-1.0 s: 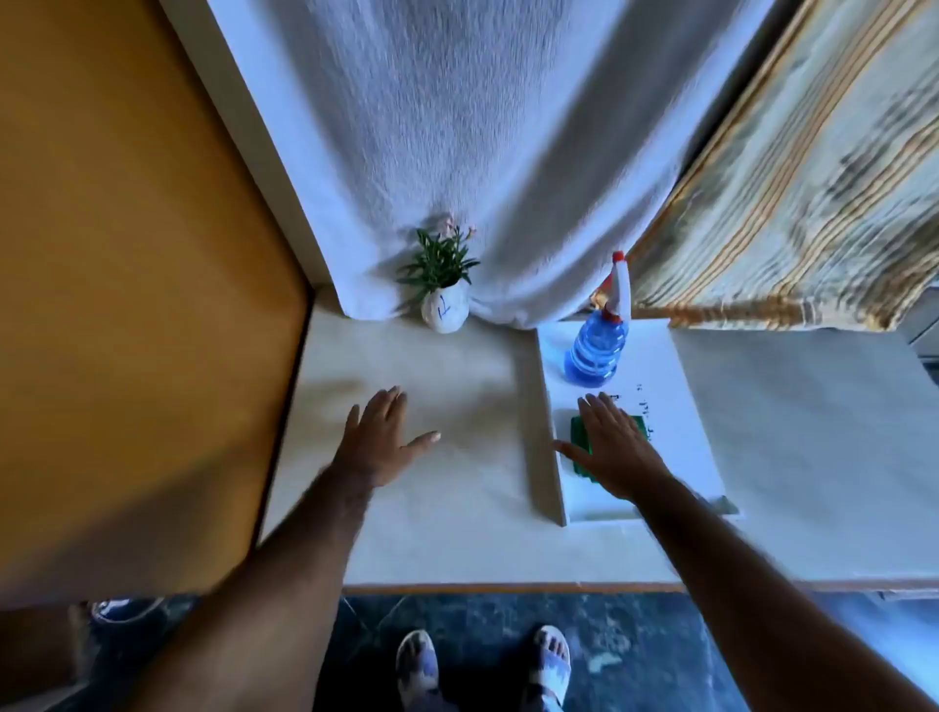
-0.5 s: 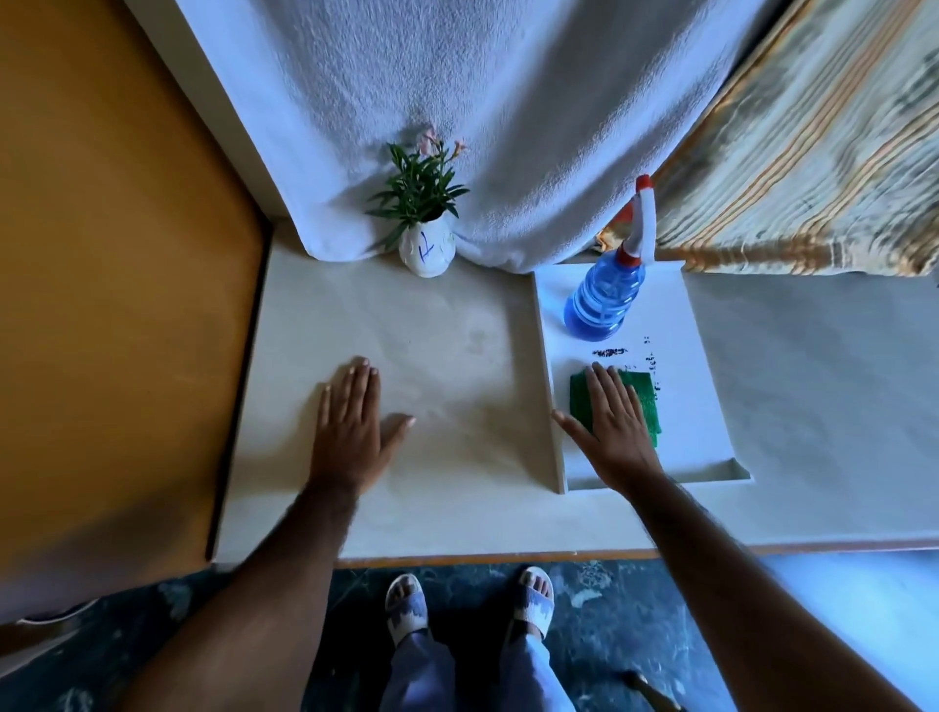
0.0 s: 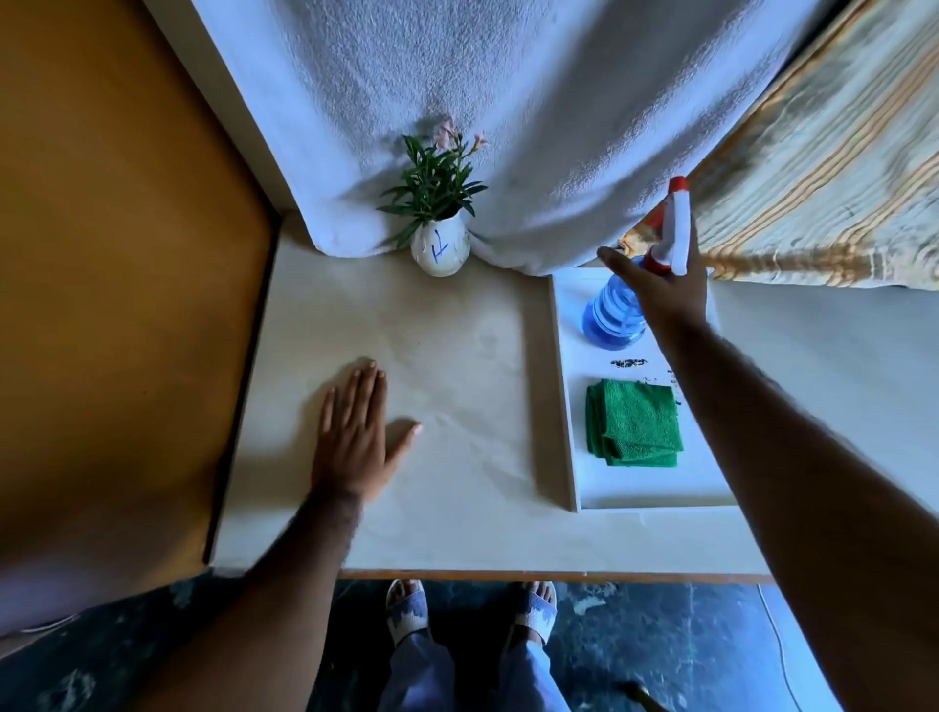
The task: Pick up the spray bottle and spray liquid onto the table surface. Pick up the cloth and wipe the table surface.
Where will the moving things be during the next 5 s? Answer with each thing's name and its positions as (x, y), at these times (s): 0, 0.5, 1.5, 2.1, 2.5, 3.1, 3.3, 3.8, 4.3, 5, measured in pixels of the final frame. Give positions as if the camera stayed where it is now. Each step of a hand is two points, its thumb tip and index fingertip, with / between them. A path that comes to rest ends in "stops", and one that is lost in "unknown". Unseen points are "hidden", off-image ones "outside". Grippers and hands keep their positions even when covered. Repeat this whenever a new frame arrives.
blue spray bottle with white and red trigger: (635, 286) (541, 307) (492, 350) (623, 263) (623, 283) (634, 284) stops
green folded cloth: (634, 423) (634, 423) (634, 423) (634, 423) (634, 423) (634, 423) (624, 417) (550, 372) (411, 275) (413, 298)
right hand: (607, 255)/(651, 219) (511, 269)/(513, 244) (457, 294)/(461, 297) (629, 232)/(632, 200) (625, 238)/(644, 226) (593, 465)/(615, 390) (627, 446)/(617, 391) (571, 378)/(553, 344) (431, 287)/(409, 277) (445, 305)/(406, 297)

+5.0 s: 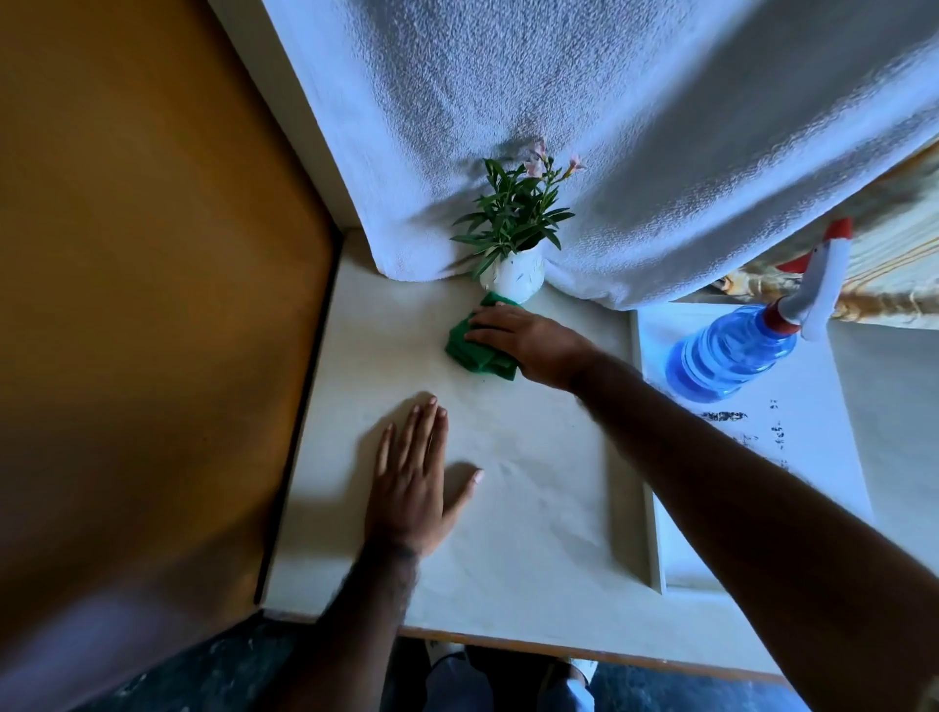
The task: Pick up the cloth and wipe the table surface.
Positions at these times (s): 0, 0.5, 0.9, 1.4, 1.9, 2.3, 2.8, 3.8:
green folded cloth: (486, 338) (507, 309) (505, 337) (531, 332) (520, 303) (518, 311) (506, 326) (488, 330)
right hand: (516, 341)/(474, 331) (517, 319)/(495, 310) (510, 351)/(493, 333) (538, 348)/(520, 328) (518, 325)/(506, 306) (516, 329)/(506, 309) (505, 341)/(489, 329) (498, 350)/(478, 323)

